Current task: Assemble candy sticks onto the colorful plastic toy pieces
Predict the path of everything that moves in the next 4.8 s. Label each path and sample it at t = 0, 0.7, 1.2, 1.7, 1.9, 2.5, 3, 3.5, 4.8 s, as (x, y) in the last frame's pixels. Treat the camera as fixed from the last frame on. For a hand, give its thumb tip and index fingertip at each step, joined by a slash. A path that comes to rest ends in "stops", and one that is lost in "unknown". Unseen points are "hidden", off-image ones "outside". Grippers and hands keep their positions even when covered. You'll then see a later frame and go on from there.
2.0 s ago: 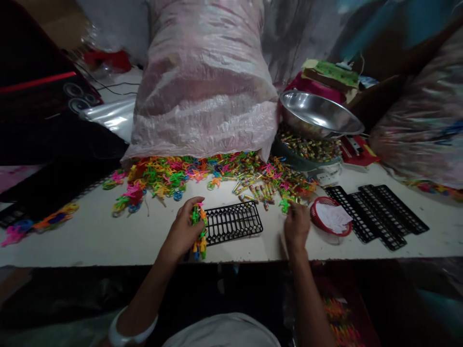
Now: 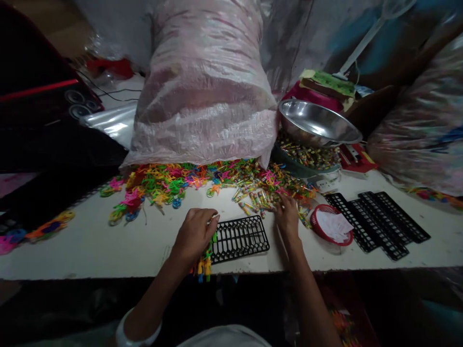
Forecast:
pink and green toy with candy stick: (282, 198) (268, 213) (218, 227) (218, 222) (219, 222) (219, 219) (221, 222) (220, 222) (223, 220)
pink and green toy with candy stick: hidden hidden hidden (274, 192) (274, 196) (260, 223) (231, 249) (223, 252) (222, 253)
left hand: (219, 218)/(220, 215) (218, 217)/(221, 214) (220, 220)/(222, 207) (222, 220)/(222, 216) (222, 216)/(222, 213) (221, 228)/(224, 210) (221, 229)/(224, 211) (220, 228)/(224, 211) (230, 233)/(230, 213)
right hand: (281, 200)/(281, 192) (254, 217)/(255, 218) (224, 228)/(216, 225) (268, 197)/(273, 195) (273, 201)/(279, 197) (252, 227)/(255, 224) (222, 252)/(220, 246) (222, 252)/(219, 253) (224, 252)/(219, 247)

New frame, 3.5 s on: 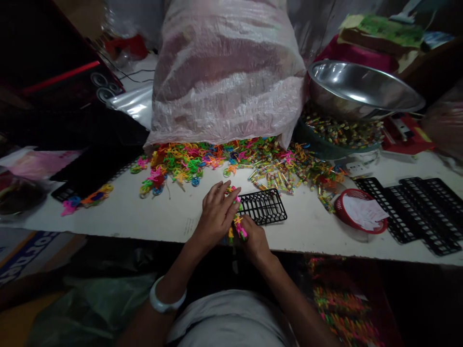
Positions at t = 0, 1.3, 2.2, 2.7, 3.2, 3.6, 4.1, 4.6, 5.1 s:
pink and green toy with candy stick: (239, 227) (238, 228) (231, 231) stops
orange and green toy with candy stick: hidden hidden (311, 170) (305, 181) (297, 189) (240, 194) (237, 198) (239, 197) (234, 196)
left hand: (237, 205)/(240, 189) (247, 211)/(246, 192) (234, 207)/(237, 190) (231, 209)/(233, 192) (232, 201)/(230, 184) (229, 195)/(233, 187) (234, 197)/(234, 182) (231, 196)/(233, 182) (237, 198)/(235, 181)
right hand: (238, 228)/(235, 228) (240, 228)/(235, 223) (315, 165)/(324, 162) (302, 184)/(304, 175) (284, 196)/(285, 197) (235, 200)/(232, 198) (238, 199)/(232, 196) (238, 202)/(232, 200) (282, 181)/(280, 177)

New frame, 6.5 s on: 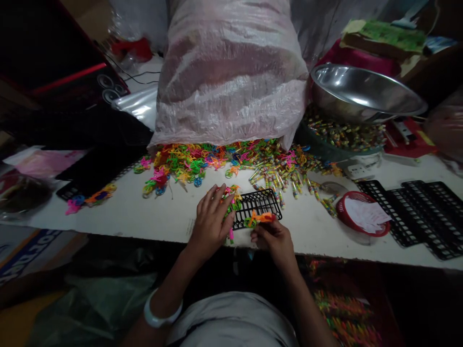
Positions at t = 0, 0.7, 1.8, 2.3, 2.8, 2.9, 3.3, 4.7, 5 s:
orange toy bicycle with candy stick: (260, 220) (242, 227) (232, 220) (232, 219) (233, 227) (233, 225) (233, 225) hidden hidden
pink and yellow toy with candy stick: hidden (288, 159) (291, 154) (301, 178) (303, 188) (297, 187) (289, 199) (240, 217) (240, 221)
left hand: (232, 214)/(234, 195) (232, 217)/(240, 206) (234, 215)/(234, 212) (234, 216)/(233, 212) (232, 210)/(233, 200) (230, 201)/(232, 189) (233, 202)/(235, 185) (242, 220)/(240, 214) (236, 212)/(240, 203)
right hand: (256, 225)/(258, 224) (237, 229)/(234, 228) (284, 164)/(285, 155) (309, 178)/(307, 173) (311, 194)/(308, 193) (306, 194)/(302, 194) (274, 206)/(277, 205) (292, 172)/(290, 169) (303, 172)/(302, 172)

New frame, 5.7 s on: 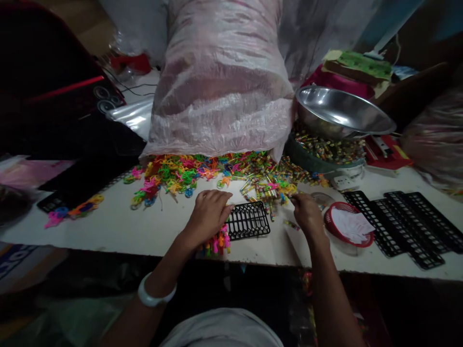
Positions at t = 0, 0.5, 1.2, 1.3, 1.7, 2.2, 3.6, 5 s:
yellow and blue toy with candy stick: (288, 192) (284, 203) (281, 201) (283, 204) (295, 203) (284, 211) (302, 213) (229, 211)
green plastic toy piece: (273, 186) (275, 196) (271, 190) (270, 194) (282, 189) (276, 186) (283, 200) hidden
left hand: (233, 207)/(233, 197) (233, 207)/(233, 197) (270, 204)/(273, 189) (268, 196)/(269, 195) (279, 190)/(279, 189) (279, 188)/(270, 197) (281, 197)/(269, 205) (237, 209)/(236, 192)
right hand: (293, 200)/(289, 198) (287, 202)/(289, 207) (284, 216)/(278, 214) (287, 218)/(280, 216) (301, 213)/(289, 217) (289, 220)/(281, 218) (301, 226)/(292, 225) (231, 211)/(227, 211)

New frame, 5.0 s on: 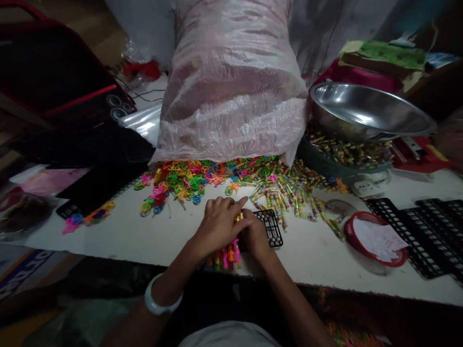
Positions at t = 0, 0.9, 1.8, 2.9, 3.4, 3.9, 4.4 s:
black plastic slotted rack: (242, 232) (244, 232) (240, 230) (239, 221) (198, 236) (169, 252) (168, 256)
pink and green toy with candy stick: hidden (271, 177) (262, 224) (238, 244) hidden hidden hidden
heap of colorful plastic toy pieces: (198, 177) (198, 177) (198, 177) (198, 177) (198, 177) (198, 177) (209, 176)
left hand: (247, 219)/(246, 200) (246, 215)/(243, 206) (246, 215)/(243, 201) (245, 229)/(239, 224) (195, 238)/(201, 223) (151, 253)/(162, 242) (145, 257)/(151, 251)
right hand: (241, 219)/(236, 218) (279, 173)/(274, 172) (252, 230)/(253, 225) (238, 238)/(235, 237) (218, 252)/(207, 241) (201, 197)/(198, 184) (154, 200)/(153, 190)

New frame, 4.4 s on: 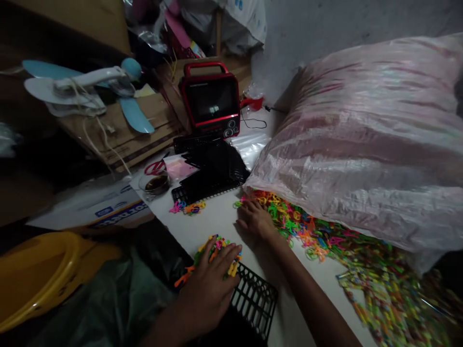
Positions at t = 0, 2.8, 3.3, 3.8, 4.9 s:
black plastic slotted rack: (233, 290) (211, 234) stops
large pink sack of toy pieces: (362, 149) hidden hidden (378, 139) (378, 139)
heap of colorful plastic toy pieces: (297, 225) hidden hidden (321, 247) (335, 259)

